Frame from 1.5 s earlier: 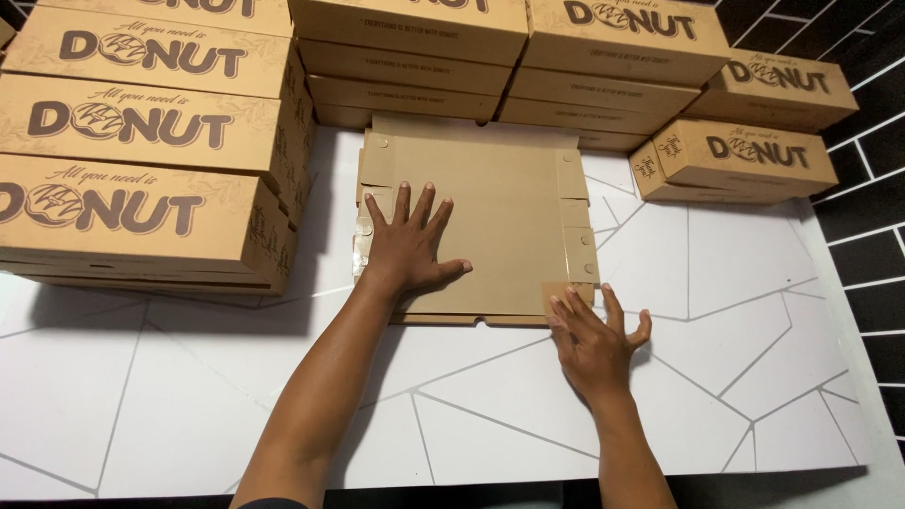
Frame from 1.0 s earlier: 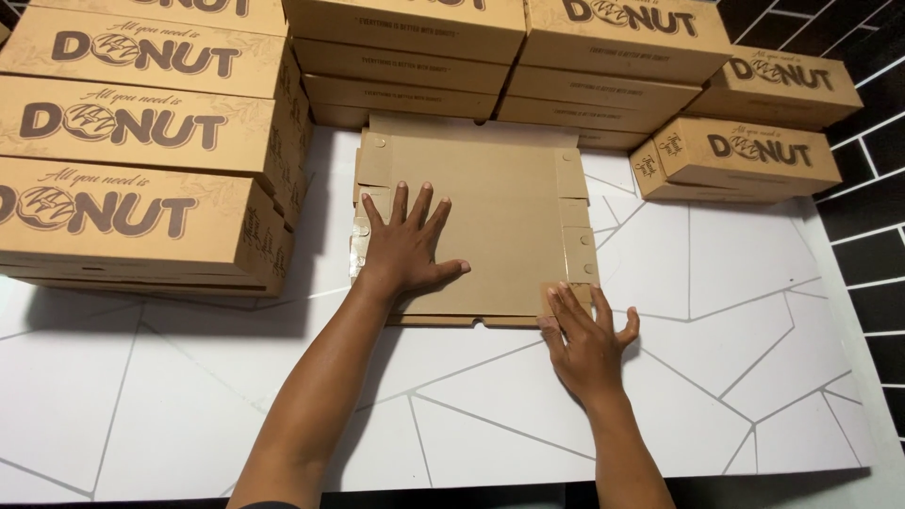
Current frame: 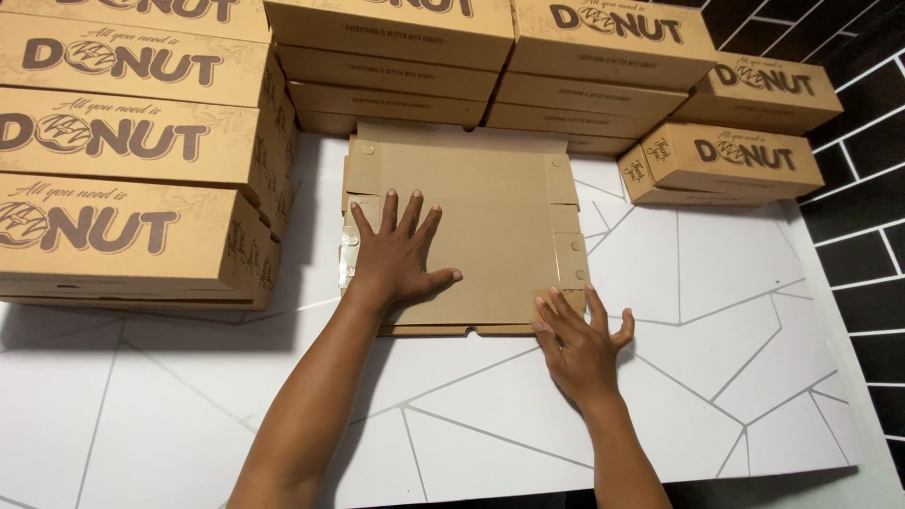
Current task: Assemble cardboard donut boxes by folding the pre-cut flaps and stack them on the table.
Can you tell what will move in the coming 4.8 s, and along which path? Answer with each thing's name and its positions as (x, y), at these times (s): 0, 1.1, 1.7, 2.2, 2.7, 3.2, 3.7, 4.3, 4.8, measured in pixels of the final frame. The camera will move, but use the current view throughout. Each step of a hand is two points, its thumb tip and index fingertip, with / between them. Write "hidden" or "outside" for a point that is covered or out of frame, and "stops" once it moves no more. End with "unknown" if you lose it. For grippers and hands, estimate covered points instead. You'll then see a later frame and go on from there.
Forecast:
right hand: (536, 321)/(537, 307) (540, 312)/(540, 301) (543, 324)/(544, 309) (546, 327)/(547, 310) (548, 305)/(549, 291) (540, 309)/(547, 294) (540, 332)/(538, 298) (570, 288)/(592, 259) (562, 295)/(591, 270)

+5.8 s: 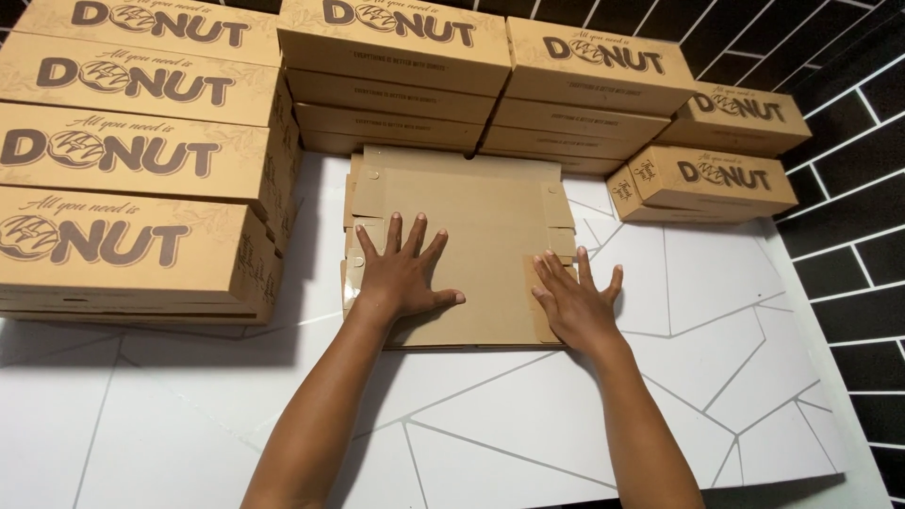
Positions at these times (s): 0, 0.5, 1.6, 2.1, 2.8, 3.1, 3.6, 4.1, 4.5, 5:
right hand: (535, 288)/(538, 264) (537, 291)/(537, 267) (534, 302)/(539, 274) (532, 295)/(531, 268) (531, 295)/(530, 269) (536, 284)/(534, 258) (535, 274)/(537, 249) (536, 284)/(532, 257) (541, 278)/(538, 259) (558, 264)/(579, 242)

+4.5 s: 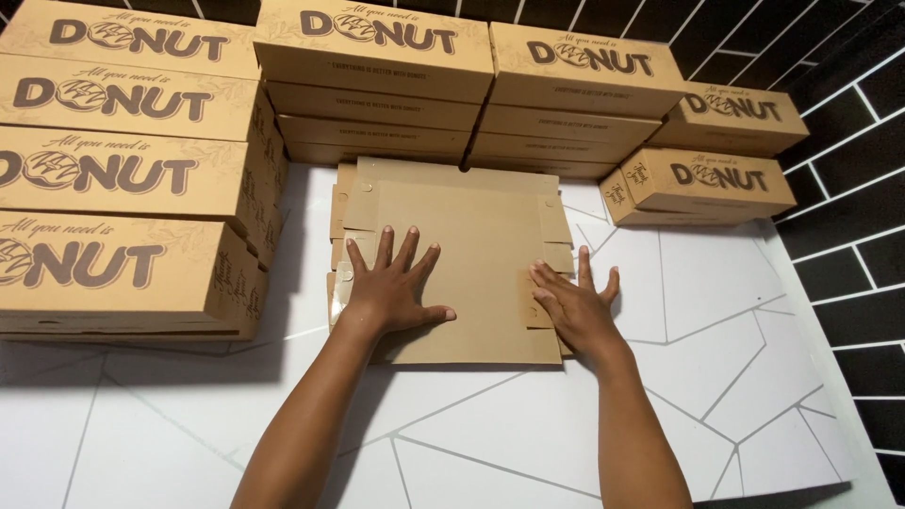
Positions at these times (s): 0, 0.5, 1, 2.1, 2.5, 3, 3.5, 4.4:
left hand: (451, 312)/(436, 250) (449, 329)/(437, 261) (450, 330)/(437, 262) (456, 330)/(439, 262) stops
right hand: (534, 291)/(531, 271) (552, 276)/(573, 253) (555, 277)/(571, 264) (542, 294)/(538, 277) (540, 298)/(537, 281) (538, 292)/(536, 277) (540, 287)/(533, 272) (536, 284)/(534, 267)

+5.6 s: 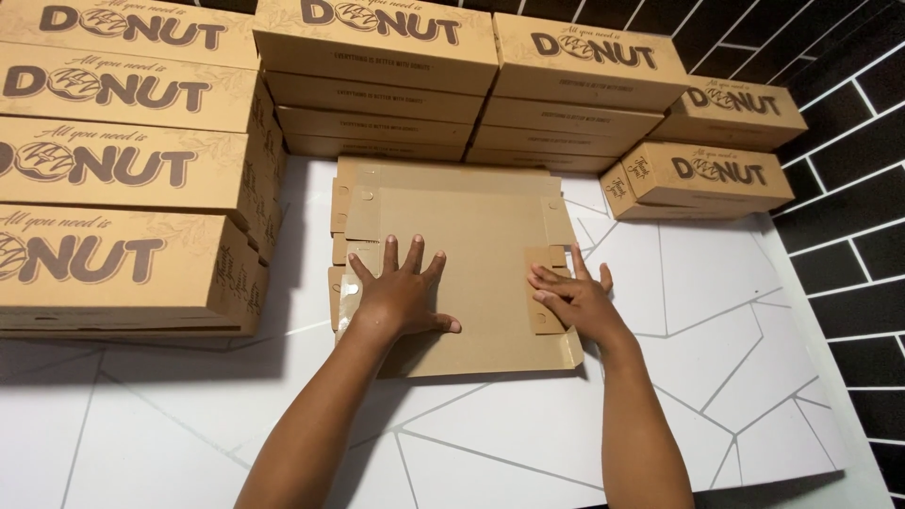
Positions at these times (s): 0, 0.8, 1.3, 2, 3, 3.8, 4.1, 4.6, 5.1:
right hand: (534, 294)/(530, 280) (527, 274)/(525, 261) (525, 278)/(524, 264) (530, 272)/(528, 256) (545, 260)/(579, 225) (522, 245)/(524, 235) (526, 245)/(530, 230) (526, 259)/(532, 237) (529, 254)/(533, 243)

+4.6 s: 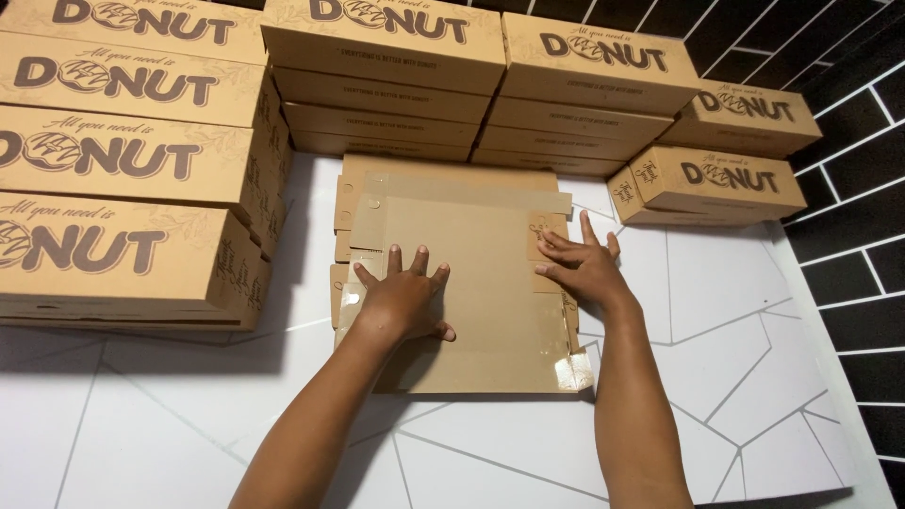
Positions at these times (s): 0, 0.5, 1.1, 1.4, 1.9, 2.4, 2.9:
right hand: (532, 268)/(539, 246) (535, 263)/(539, 251) (539, 263)/(542, 251) (532, 255)/(537, 228) (531, 259)/(535, 234) (528, 253)/(533, 233) (527, 259)/(552, 217)

